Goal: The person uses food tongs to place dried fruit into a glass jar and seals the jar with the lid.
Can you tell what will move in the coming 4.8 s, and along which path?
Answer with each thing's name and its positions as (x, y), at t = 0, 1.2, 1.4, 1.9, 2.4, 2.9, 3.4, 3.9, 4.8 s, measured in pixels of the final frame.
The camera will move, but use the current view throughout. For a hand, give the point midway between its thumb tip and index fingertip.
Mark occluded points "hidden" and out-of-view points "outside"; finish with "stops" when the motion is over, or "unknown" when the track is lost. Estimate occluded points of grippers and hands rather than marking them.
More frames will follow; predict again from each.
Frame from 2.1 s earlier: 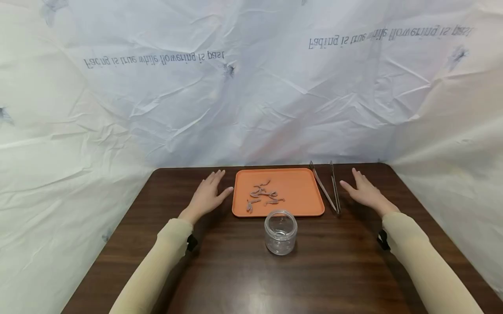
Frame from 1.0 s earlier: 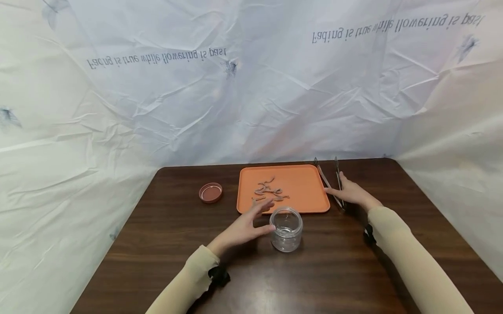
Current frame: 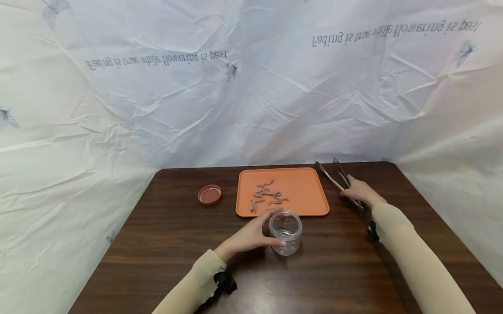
metal food tongs: (340, 183) (342, 172) (343, 165) (352, 142) (332, 142) (302, 151) (292, 170) (287, 177) (283, 182)
right hand: (349, 185) (353, 178) (355, 173) (365, 150) (346, 148) (315, 156) (304, 173) (296, 181) (294, 186)

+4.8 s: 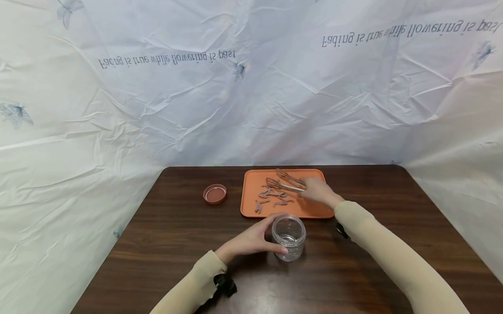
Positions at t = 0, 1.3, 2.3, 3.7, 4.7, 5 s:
metal food tongs: (289, 183) (293, 185) (308, 168) (326, 193) (322, 218) (321, 219)
dried fruit strip: hidden hidden (288, 166) (296, 185) (289, 216) (289, 218)
right hand: (300, 188) (304, 189) (320, 174) (341, 198) (336, 223) (335, 224)

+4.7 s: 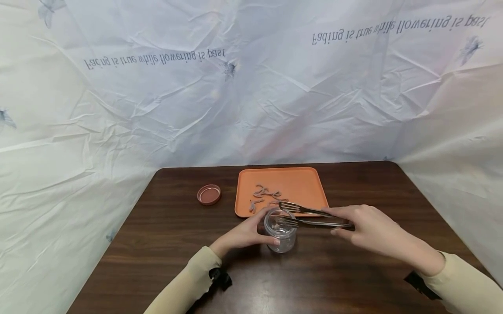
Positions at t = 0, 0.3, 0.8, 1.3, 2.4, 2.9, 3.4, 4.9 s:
metal food tongs: (314, 217) (313, 218) (312, 213) (314, 195) (300, 186) (303, 193) (308, 195) (302, 201)
right hand: (328, 222) (327, 223) (327, 217) (330, 201) (314, 193) (316, 198) (321, 201) (316, 208)

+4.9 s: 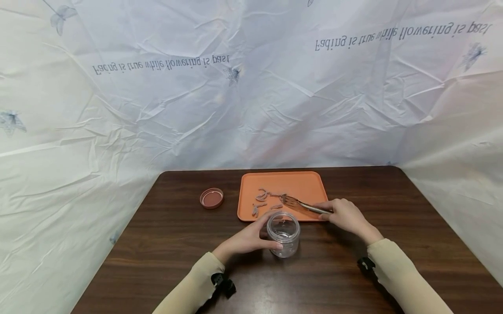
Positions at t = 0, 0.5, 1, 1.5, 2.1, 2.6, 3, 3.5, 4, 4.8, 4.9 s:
metal food tongs: (305, 205) (308, 201) (313, 185) (318, 183) (327, 192) (327, 210) (323, 222) (318, 224) (318, 224) (323, 185) (325, 181)
dried fruit strip: (284, 199) (283, 191) (285, 174) (285, 172) (278, 178) (278, 205) (279, 220) (276, 223) (279, 225) hidden hidden
dried fruit strip: (277, 195) (281, 195) (289, 194) stops
right hand: (319, 212) (321, 208) (326, 193) (334, 190) (341, 199) (342, 218) (337, 228) (333, 230) (333, 230) (336, 194) (338, 189)

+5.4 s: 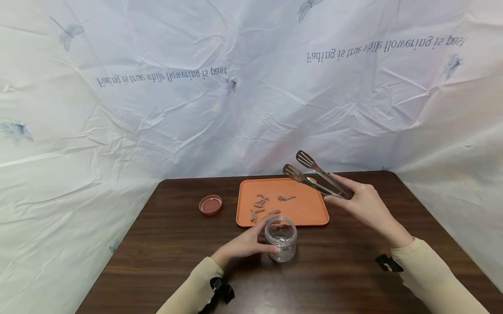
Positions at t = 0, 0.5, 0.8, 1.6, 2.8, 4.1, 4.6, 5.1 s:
metal food tongs: (318, 177) (313, 181) (308, 187) (305, 198) (301, 200) stops
right hand: (330, 186) (324, 190) (320, 196) (319, 206) (313, 206) stops

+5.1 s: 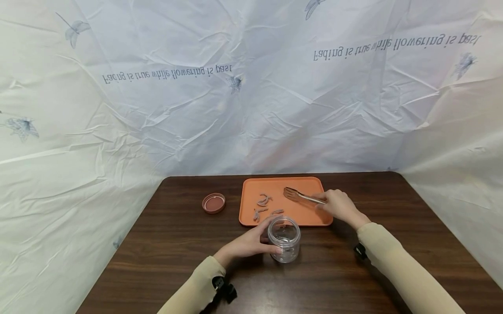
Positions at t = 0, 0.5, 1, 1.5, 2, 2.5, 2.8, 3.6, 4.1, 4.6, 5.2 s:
metal food tongs: (305, 197) (306, 194) (311, 163) (311, 156) (312, 159) (311, 185) (311, 197) (312, 218) stops
dried fruit strip: (289, 195) (291, 192) (294, 158) (291, 151) (285, 153) (280, 181) (281, 194) (283, 219) (285, 221) (285, 223) (286, 229)
right hand: (316, 203) (318, 201) (323, 171) (323, 164) (326, 168) (327, 192) (326, 204) (326, 225) stops

